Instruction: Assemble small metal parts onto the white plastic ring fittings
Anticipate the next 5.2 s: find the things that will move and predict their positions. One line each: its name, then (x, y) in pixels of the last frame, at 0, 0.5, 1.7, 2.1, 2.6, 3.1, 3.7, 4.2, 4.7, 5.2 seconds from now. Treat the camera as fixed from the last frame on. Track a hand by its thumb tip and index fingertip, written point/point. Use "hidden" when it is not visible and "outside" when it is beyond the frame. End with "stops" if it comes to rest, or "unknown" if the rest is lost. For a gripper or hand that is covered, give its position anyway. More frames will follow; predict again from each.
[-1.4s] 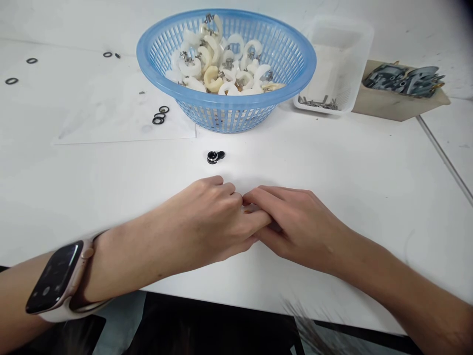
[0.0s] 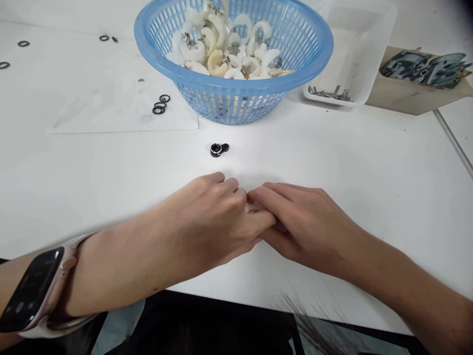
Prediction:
left hand: (237, 222)/(239, 226) (246, 220)/(242, 225) (257, 232)/(248, 233) (260, 246)/(249, 242) (266, 247)/(249, 247) (264, 249)/(251, 245) (264, 249)/(248, 244) (261, 246)/(246, 242) stops
right hand: (258, 218)/(264, 218) (260, 218)/(269, 223) (264, 222)/(276, 229) (262, 236)/(271, 240) (273, 231)/(285, 240) (265, 232)/(270, 238) (260, 234)/(269, 238) stops

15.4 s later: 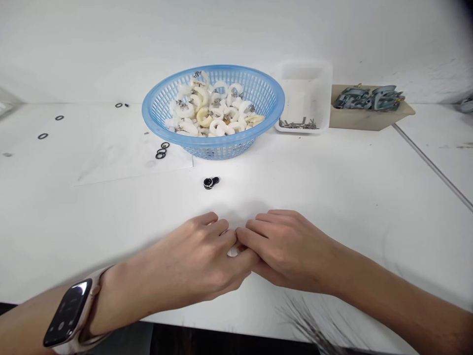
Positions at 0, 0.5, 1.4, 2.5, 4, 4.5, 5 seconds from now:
left hand: (236, 260)/(233, 260) (241, 266)/(235, 263) (241, 265)/(233, 265) (235, 264)/(232, 264) (223, 262)/(232, 265) (227, 262)/(232, 266) (232, 262)/(231, 266)

